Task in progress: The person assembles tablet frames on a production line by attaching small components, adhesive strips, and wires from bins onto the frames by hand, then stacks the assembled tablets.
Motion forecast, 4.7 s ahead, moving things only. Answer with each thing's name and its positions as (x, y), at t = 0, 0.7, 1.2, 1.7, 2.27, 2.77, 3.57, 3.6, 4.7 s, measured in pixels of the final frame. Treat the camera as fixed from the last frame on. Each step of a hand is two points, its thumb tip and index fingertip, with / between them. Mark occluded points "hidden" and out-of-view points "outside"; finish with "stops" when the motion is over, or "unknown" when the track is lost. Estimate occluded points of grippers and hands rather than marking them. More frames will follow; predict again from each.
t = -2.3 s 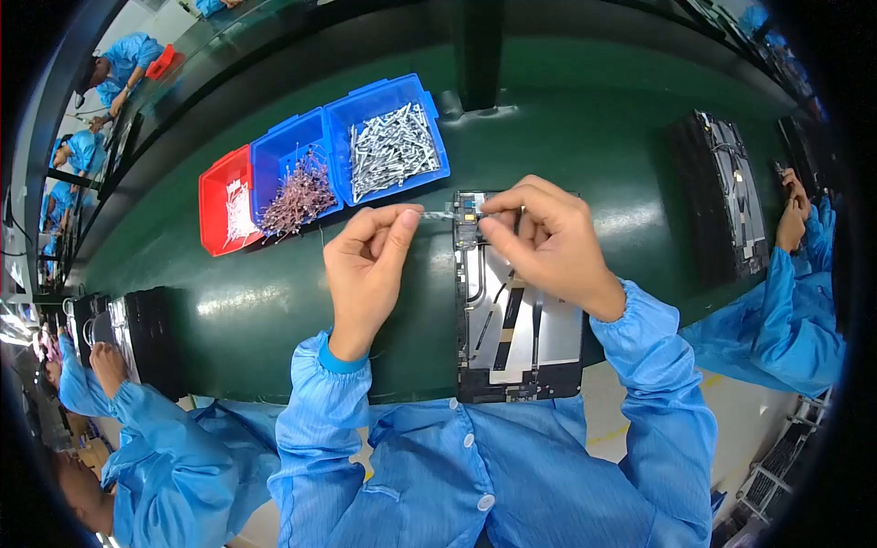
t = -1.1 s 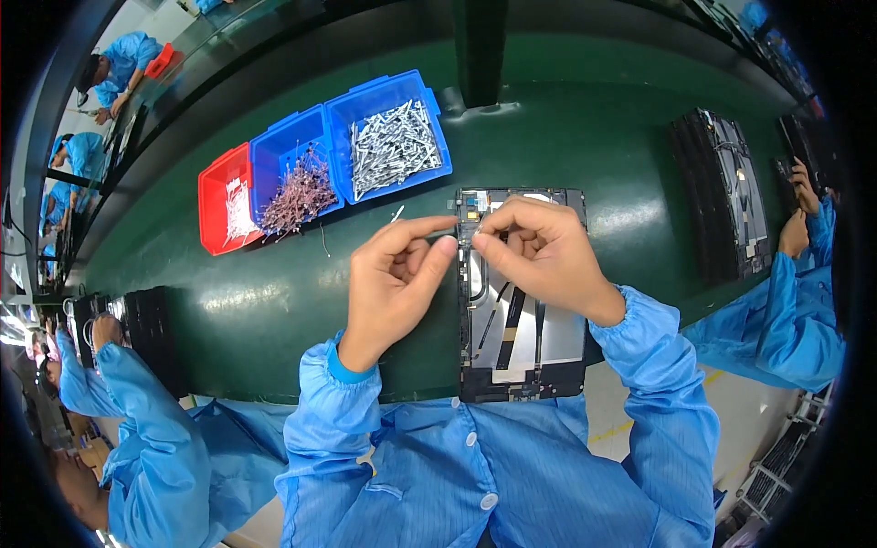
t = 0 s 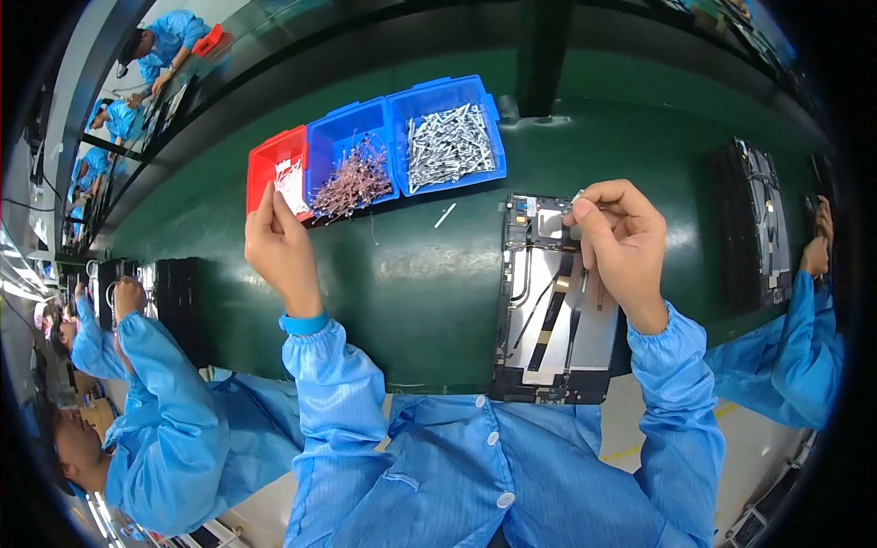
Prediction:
black tablet frame: (558, 299) (570, 309) (540, 143) (550, 161) (559, 167) (566, 172) (579, 170) (579, 170) (539, 336)
small silver strip: (577, 199) (599, 254) (650, 227) (613, 239) (612, 249) (617, 256) (625, 241) (622, 243) hidden
left hand: (280, 195)/(273, 186) (563, 297)/(562, 302) (548, 231)/(549, 208) (556, 242)/(554, 203) (554, 247)/(555, 199) (556, 243)/(556, 192) (569, 246)/(555, 168) (570, 248)/(556, 167) (519, 272)/(529, 252)
right hand: (580, 208)/(579, 204) (600, 256)/(606, 256) (658, 227)/(661, 227) (619, 240)/(624, 239) (620, 252)/(628, 256) (625, 254)/(630, 259) (614, 276)/(637, 214) (608, 291)/(637, 222) (548, 385)/(538, 357)

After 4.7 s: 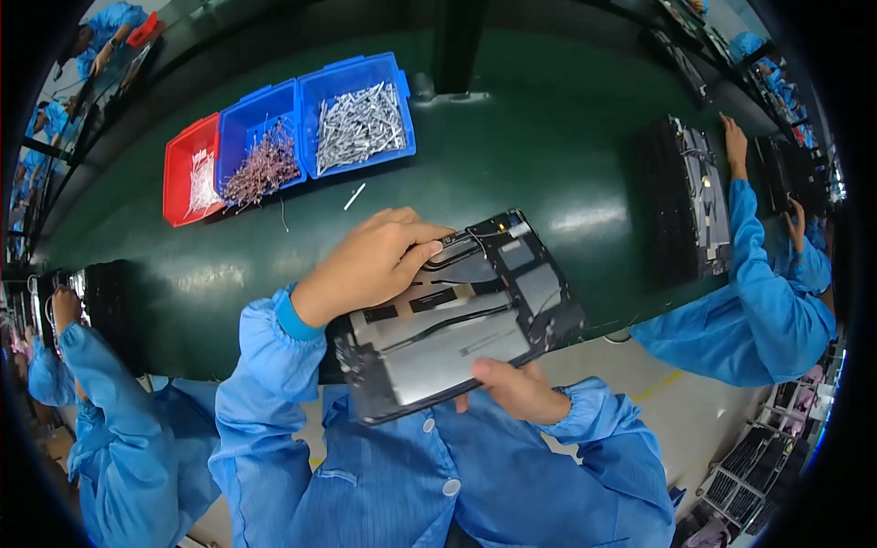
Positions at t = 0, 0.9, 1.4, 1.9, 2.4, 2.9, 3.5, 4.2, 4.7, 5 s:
black tablet frame: (459, 315) (488, 275) (710, 217) (713, 201) (712, 193) stops
black tablet frame: (682, 66) (682, 66) (682, 66) (682, 66) (682, 66) (682, 66) (682, 66) (628, 42) (613, 32) (582, 72)
thin pink wire: (284, 215) (284, 215) (284, 215) (284, 215) (284, 215) (325, 236) (391, 228) (479, 219) (482, 224) (460, 241)
left hand: (435, 250)/(446, 230) (405, 238)/(404, 204) (335, 218)/(334, 211) (326, 209)/(323, 204) (263, 243)/(258, 228) (336, 265)/(336, 246) (330, 233)/(329, 227) (443, 241)/(447, 228) (445, 240)/(453, 229) (433, 232)/(440, 223)
right hand: (474, 365)/(461, 337) (538, 293)/(533, 260) (749, 235)/(748, 215) (742, 193)/(731, 188) (731, 195)/(729, 183) (522, 173)/(526, 173) (543, 117)/(543, 124) (631, 63)/(643, 81) (628, 51)/(610, 54) (578, 97)/(552, 110)

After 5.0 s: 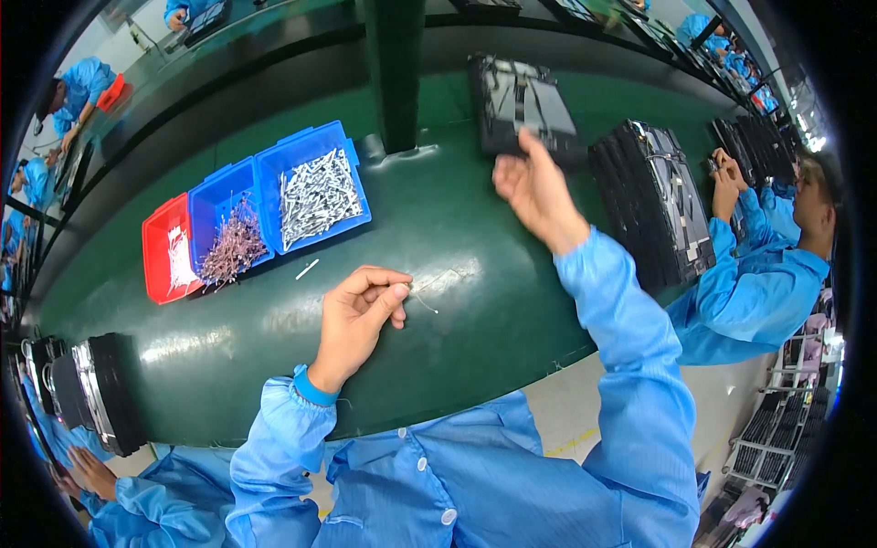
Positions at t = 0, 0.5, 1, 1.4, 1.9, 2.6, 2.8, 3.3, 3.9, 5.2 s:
black tablet frame: (526, 108) (456, 313) (451, 320) (449, 333) stops
thin pink wire: (422, 301) hidden hidden hidden (394, 340) (389, 296) (388, 296) (387, 299) (386, 299) hidden
left hand: (401, 290)/(407, 280) (418, 306)/(418, 293) (431, 326)/(429, 314) (395, 346)/(393, 332) (382, 348)/(381, 336) (380, 303)/(379, 298) (380, 298)/(378, 295) (378, 301)/(376, 301) (379, 303)/(376, 303) (343, 290)/(332, 278)
right hand: (528, 131)/(504, 148) (465, 426)/(431, 446) (496, 288)/(517, 254) (451, 339)/(456, 290) (413, 350)/(410, 337) (409, 300)/(409, 291) (410, 302)/(409, 292) (407, 303)/(407, 294) (404, 308)/(414, 298) (454, 213)/(458, 214)

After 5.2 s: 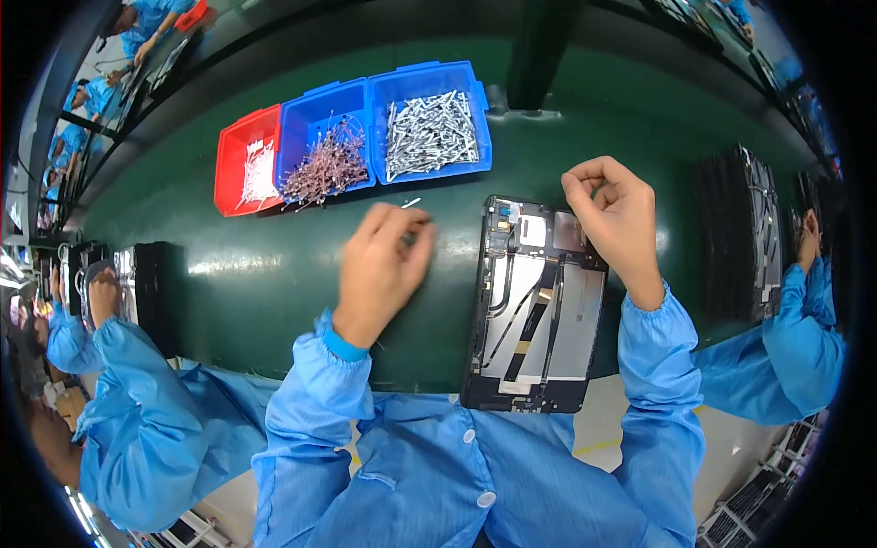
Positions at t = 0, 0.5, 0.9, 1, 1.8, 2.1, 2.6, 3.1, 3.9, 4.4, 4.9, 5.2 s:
black tablet frame: (537, 304) (537, 304) (537, 304) (537, 304) (537, 304) (537, 304) (543, 313) (558, 131) (532, 155) (535, 157) (545, 166) (547, 166)
small silver strip: (408, 204) (452, 221) (494, 239) (495, 239) (556, 205) (575, 201) (585, 269) (753, 237) (615, 245) (618, 248) (618, 258) (619, 257)
left hand: (436, 236)/(426, 222) (411, 219)/(409, 207) (492, 246)/(490, 248) (494, 250)/(493, 250) (261, 157)/(264, 152) (242, 171)/(240, 163) (525, 319)/(509, 277) (562, 236)/(552, 204) (538, 240)/(534, 201) (536, 236)/(537, 198) (538, 242)/(533, 190) (539, 241)/(536, 187)
right hand: (569, 183)/(572, 185) (551, 196)/(552, 193) (506, 245)/(507, 240) (507, 245)/(509, 241) (558, 214)/(562, 214) (576, 206)/(580, 204) (586, 273)/(588, 274) (741, 228)/(734, 224) (622, 245)/(627, 245) (628, 249)/(631, 252) (623, 259)/(630, 262) (628, 252)/(628, 251)

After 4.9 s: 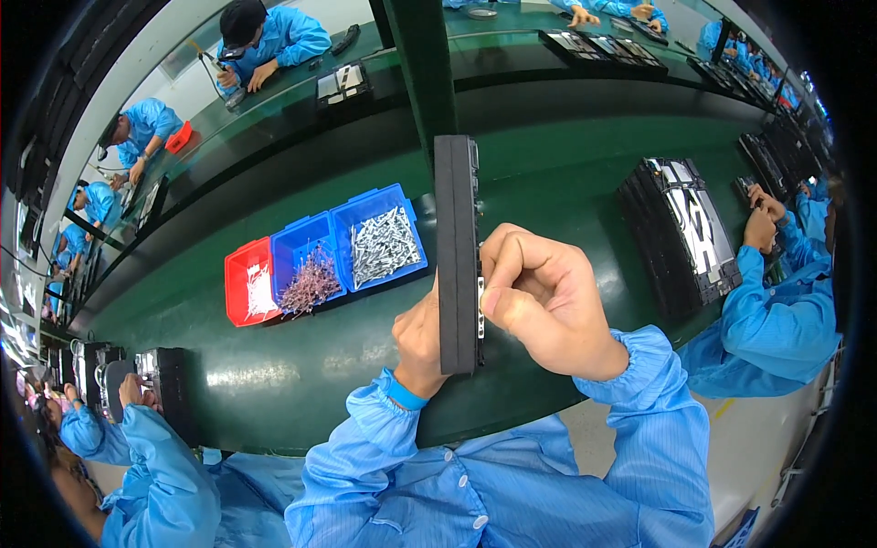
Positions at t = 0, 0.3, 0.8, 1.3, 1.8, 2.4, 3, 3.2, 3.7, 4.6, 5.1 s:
black tablet frame: (458, 255) (459, 255) (470, 255) (426, 255) (673, 237) (690, 218) stops
left hand: (472, 312)/(456, 275) (473, 311)/(456, 272) (479, 304)/(451, 255) (461, 315)/(452, 304) (492, 340)/(481, 311) (450, 330)/(448, 318) (450, 332)/(448, 319) (449, 332)/(448, 319) (448, 320)/(447, 310) (319, 323)/(307, 322) (295, 329)/(290, 325)
right hand: (487, 306)/(493, 306) (488, 301)/(490, 300) (497, 289)/(500, 265) (563, 268)/(570, 227) (721, 262)/(719, 246) (736, 231)/(731, 232) (708, 273)/(726, 252) (709, 268)/(723, 252) (628, 282)/(628, 265) (480, 229)/(483, 234) (478, 230)/(482, 235)

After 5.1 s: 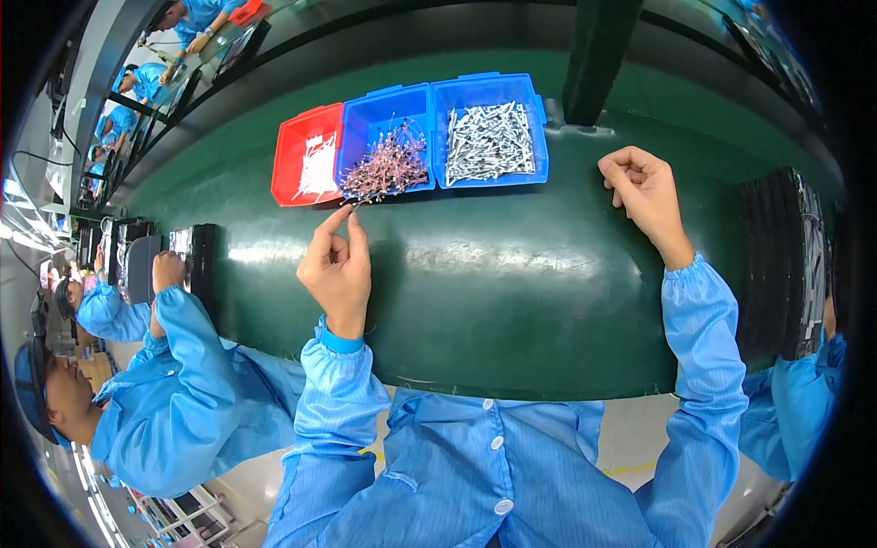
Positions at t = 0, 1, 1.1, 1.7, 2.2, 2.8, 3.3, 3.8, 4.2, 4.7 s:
thin pink wire: (356, 204) (554, 231) (548, 229) (553, 230) (548, 241) (548, 241) (547, 247) (552, 244) (541, 232) (554, 243)
left hand: (354, 219)/(348, 214) (534, 223)/(537, 219) (536, 226)/(537, 220) (524, 230)/(524, 218) (538, 249)/(542, 228) (537, 250)/(546, 231) (538, 254)/(543, 239) (528, 245)/(535, 235) (513, 237)/(516, 228) (530, 247)/(530, 239)
right hand: (602, 162)/(602, 169) (552, 243)/(560, 220) (556, 242)/(561, 229) (564, 241)/(570, 214) (559, 248)/(558, 240) (557, 249)/(560, 243) (553, 255)/(559, 250) (567, 253)/(575, 252) (589, 202)/(598, 210) (720, 111)/(743, 122)

